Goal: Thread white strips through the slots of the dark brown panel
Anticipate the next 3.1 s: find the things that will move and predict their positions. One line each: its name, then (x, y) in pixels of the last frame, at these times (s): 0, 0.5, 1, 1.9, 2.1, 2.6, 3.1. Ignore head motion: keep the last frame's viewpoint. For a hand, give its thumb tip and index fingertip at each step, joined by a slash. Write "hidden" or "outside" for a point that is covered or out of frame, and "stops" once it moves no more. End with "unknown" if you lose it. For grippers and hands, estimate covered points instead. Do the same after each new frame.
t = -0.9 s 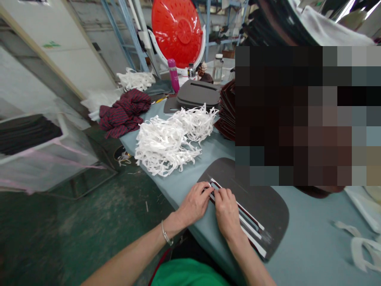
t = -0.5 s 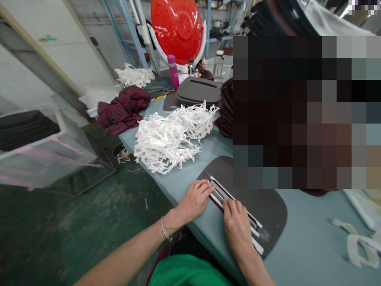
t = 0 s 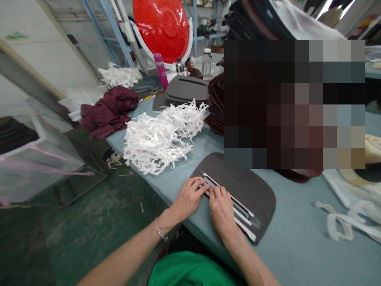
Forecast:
left hand: (201, 193)/(211, 186) (200, 193)/(212, 187) (201, 191)/(212, 186) (205, 196)/(212, 184) (205, 196)/(211, 184) (205, 195)/(211, 184) (208, 199)/(215, 190)
right hand: (213, 196)/(209, 190) (244, 227)/(239, 216) (252, 234)/(244, 224) (243, 237)/(237, 231) (241, 228)/(235, 219) (233, 226)/(227, 214) (254, 245)/(249, 236)

